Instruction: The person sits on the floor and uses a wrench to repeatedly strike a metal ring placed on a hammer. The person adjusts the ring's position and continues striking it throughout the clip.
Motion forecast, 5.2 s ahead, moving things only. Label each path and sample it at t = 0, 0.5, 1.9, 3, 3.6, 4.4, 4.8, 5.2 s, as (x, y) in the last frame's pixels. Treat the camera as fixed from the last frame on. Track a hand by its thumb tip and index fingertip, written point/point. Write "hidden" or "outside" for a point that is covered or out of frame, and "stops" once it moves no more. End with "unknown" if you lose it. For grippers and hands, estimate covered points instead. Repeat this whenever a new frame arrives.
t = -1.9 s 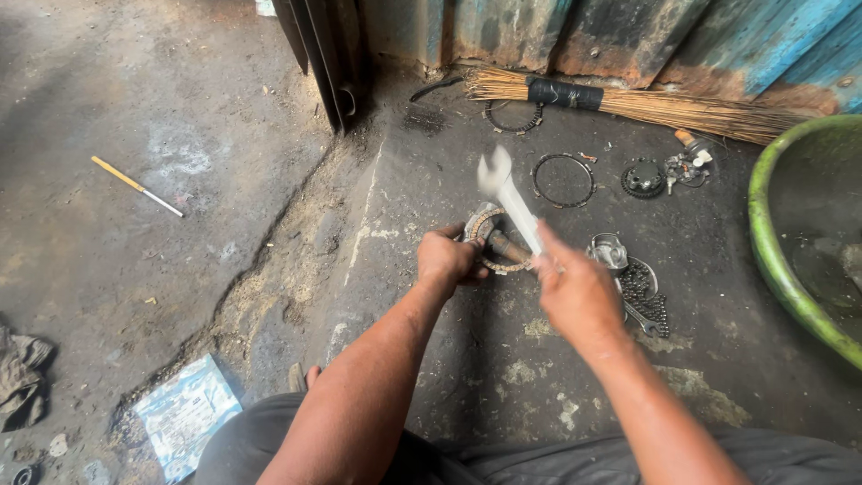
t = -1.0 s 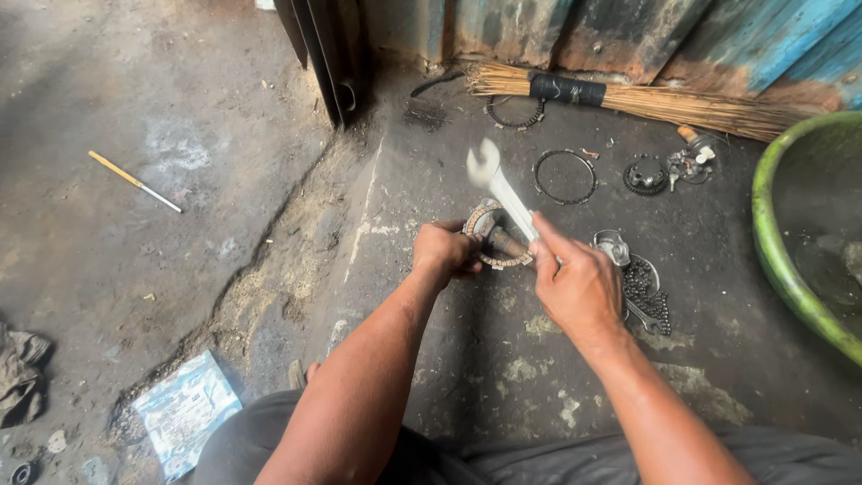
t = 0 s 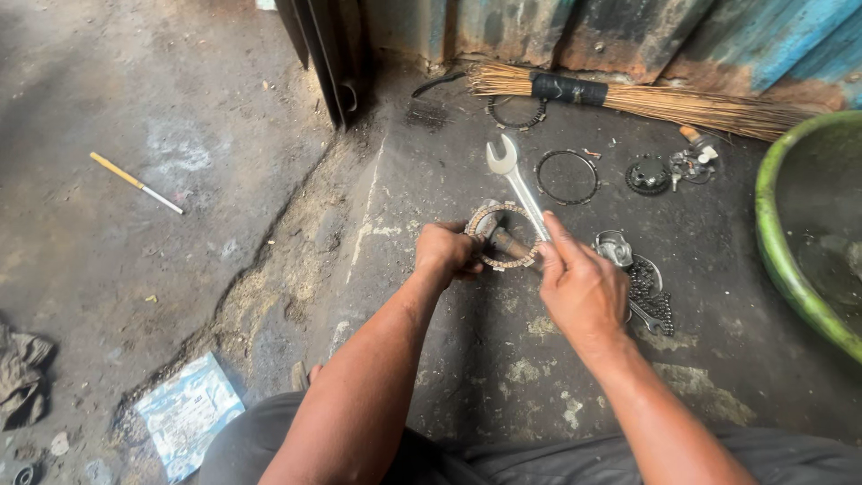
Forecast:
silver open-end wrench: (529, 202) (515, 241) (520, 244) (520, 203) (559, 240) (549, 233) (553, 240) (560, 238)
tan tabbed metal clutch ring: (502, 236) (504, 237) (503, 240) (502, 241) (499, 198) (534, 196) (485, 218) (468, 226)
left hand: (481, 241)/(473, 227) (483, 236)/(475, 232) (475, 231)/(462, 227) (477, 244)/(472, 233) (471, 194)/(465, 182) (490, 221)/(493, 166) (457, 215)/(449, 214) (438, 226)/(435, 213)
right hand: (542, 250)/(546, 220) (530, 267)/(531, 240) (535, 276)/(530, 247) (535, 242)/(535, 203) (552, 264)/(569, 235) (558, 232)/(554, 217) (546, 255)/(575, 230) (582, 253)/(567, 246)

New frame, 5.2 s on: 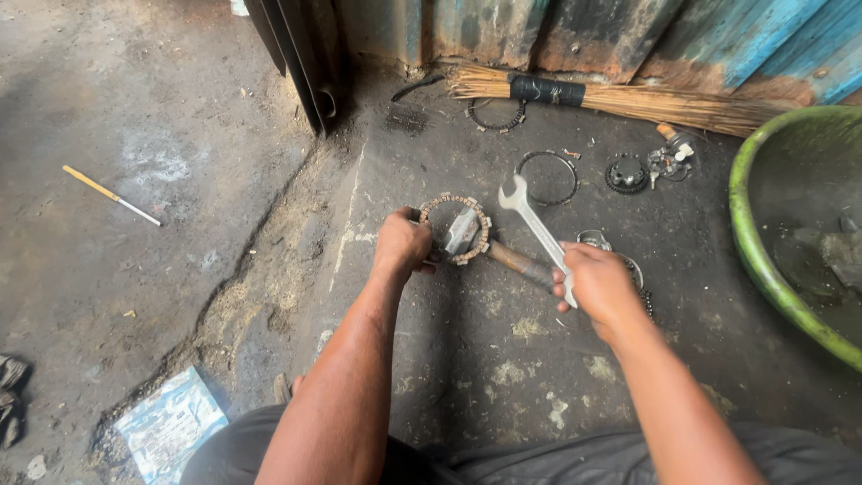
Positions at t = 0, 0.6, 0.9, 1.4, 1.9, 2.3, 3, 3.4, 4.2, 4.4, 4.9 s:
silver open-end wrench: (544, 238) (530, 261) (522, 243) (510, 240) (512, 241) (510, 219) (511, 220) (504, 249) (512, 220) (518, 221) (506, 248)
left hand: (423, 230)/(420, 217) (434, 237)/(410, 214) (436, 235)/(413, 209) (438, 238)/(407, 229) (439, 242)/(413, 237) (440, 239)/(425, 234) (439, 242)/(405, 231) (437, 242)/(406, 229) (438, 243)/(412, 230) (441, 243)/(426, 233) (435, 249)/(425, 232)
right hand: (566, 253)/(552, 246) (540, 285)/(534, 276) (532, 271)/(534, 234) (522, 282)/(523, 237) (522, 273)/(523, 234) (518, 258)/(519, 211) (525, 270)/(531, 229) (520, 274)/(517, 235) (531, 270)/(535, 231) (533, 262)/(535, 222) (519, 274)/(514, 238)

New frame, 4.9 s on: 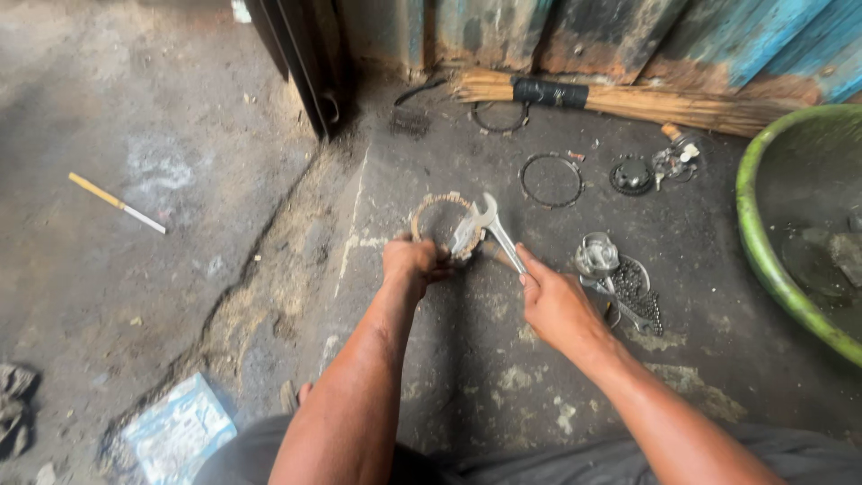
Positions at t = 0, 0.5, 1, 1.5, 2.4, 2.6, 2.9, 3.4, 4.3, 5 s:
silver open-end wrench: (510, 251) (525, 202) (519, 244) (513, 218) (515, 221) (523, 218) (525, 225) (520, 230) (514, 253) (507, 253)
left hand: (439, 252)/(429, 235) (443, 251)/(433, 235) (438, 246)/(421, 236) (438, 247)/(431, 236) (438, 250)/(436, 239) (434, 249)/(424, 231) (439, 245)/(431, 237) (455, 246)/(453, 255) stops
right hand: (524, 277)/(519, 240) (536, 247)/(538, 209) (537, 277)/(532, 243) (529, 260)/(531, 217) (530, 255)/(531, 213) (533, 256)/(532, 221) (541, 258)/(544, 225) (536, 265)/(535, 224) (530, 285)/(532, 248) (519, 280)/(517, 242)

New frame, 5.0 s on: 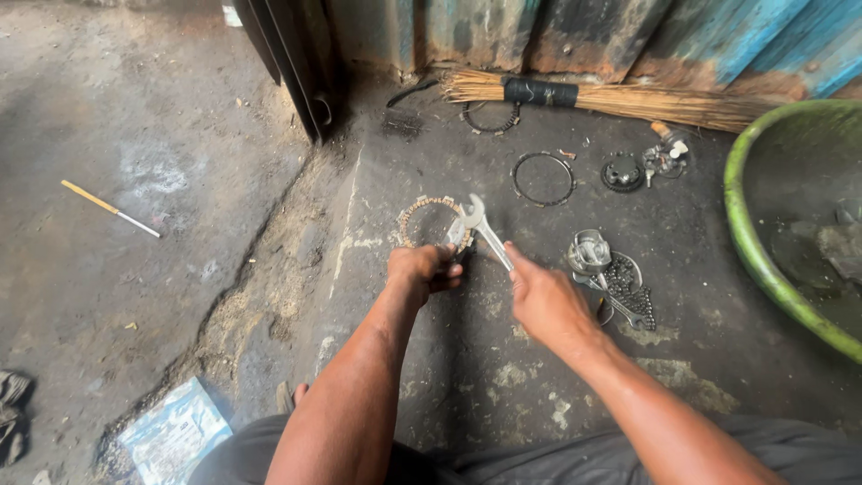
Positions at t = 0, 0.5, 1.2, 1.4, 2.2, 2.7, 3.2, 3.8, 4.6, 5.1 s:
silver open-end wrench: (501, 252) (499, 220) (502, 249) (502, 248) (507, 249) (510, 228) (505, 216) (501, 216) (502, 239) (503, 245)
left hand: (448, 247)/(448, 257) (453, 246)/(449, 257) (454, 245)/(451, 256) (448, 246)/(375, 195) (474, 272)/(412, 210) (477, 265)/(401, 217) (474, 264)/(406, 222) (474, 262)/(404, 218) (481, 257)/(410, 221) (481, 259)/(403, 215)
right hand: (513, 278)/(511, 242) (517, 260)/(518, 218) (519, 275)/(513, 242) (518, 273)/(511, 238) (520, 272)/(515, 235) (529, 259)/(526, 222) (523, 255)/(526, 217) (518, 253)/(519, 214) (520, 271)/(517, 234) (526, 278)/(519, 243)

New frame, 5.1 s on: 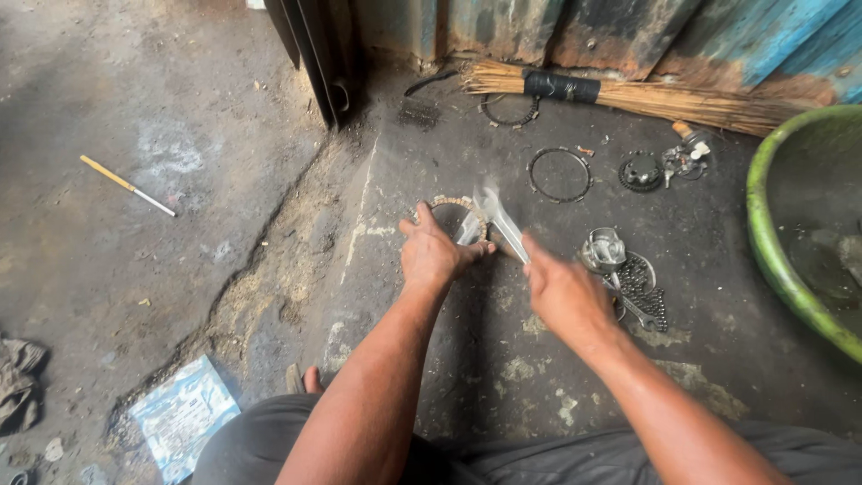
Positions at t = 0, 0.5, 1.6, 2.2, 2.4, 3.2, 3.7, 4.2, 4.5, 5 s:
silver open-end wrench: (515, 240) (525, 207) (505, 248) (513, 243) (514, 241) (525, 237) (515, 242) (531, 206) (538, 202) (516, 245)
left hand: (492, 253)/(415, 205) (493, 251)/(419, 208) (490, 252)/(412, 209) (492, 248)/(410, 209) (491, 247)/(405, 206) (427, 212)/(420, 216) stops
right hand: (536, 274)/(531, 239) (539, 246)/(540, 208) (522, 269)/(513, 238) (526, 267)/(522, 235) (534, 271)/(530, 244) (540, 265)/(540, 226) (534, 267)/(532, 239) (543, 250)/(549, 215) (547, 241)/(552, 204) (528, 262)/(526, 230)

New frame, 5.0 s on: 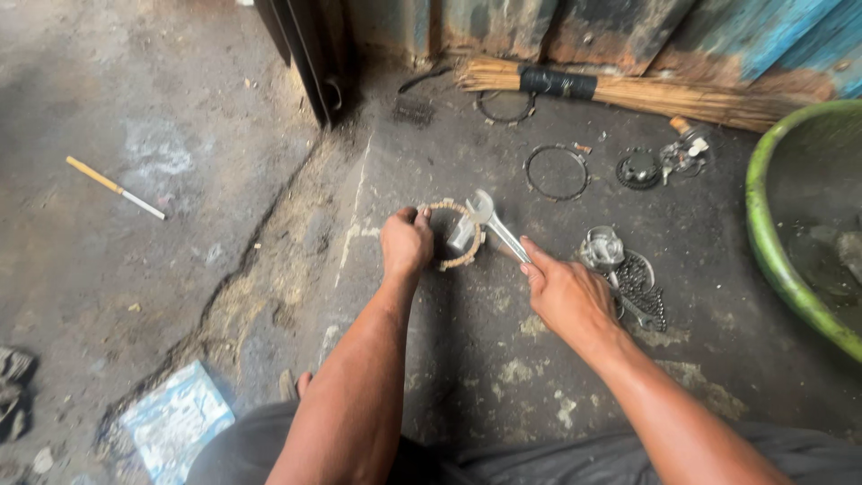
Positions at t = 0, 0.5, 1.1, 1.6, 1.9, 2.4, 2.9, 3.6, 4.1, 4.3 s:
silver open-end wrench: (513, 244) (528, 198) (516, 205) (524, 234) (532, 232) (515, 242) (503, 252) (510, 245) (520, 210) (503, 243)
right hand: (525, 261)/(523, 229) (538, 239)/(545, 199) (527, 242)/(530, 201) (535, 254)/(541, 218) (537, 266)/(533, 237) (534, 271)/(533, 242) (521, 277)/(519, 247) (524, 268)/(521, 236) (533, 246)/(537, 207) (520, 270)/(514, 234)

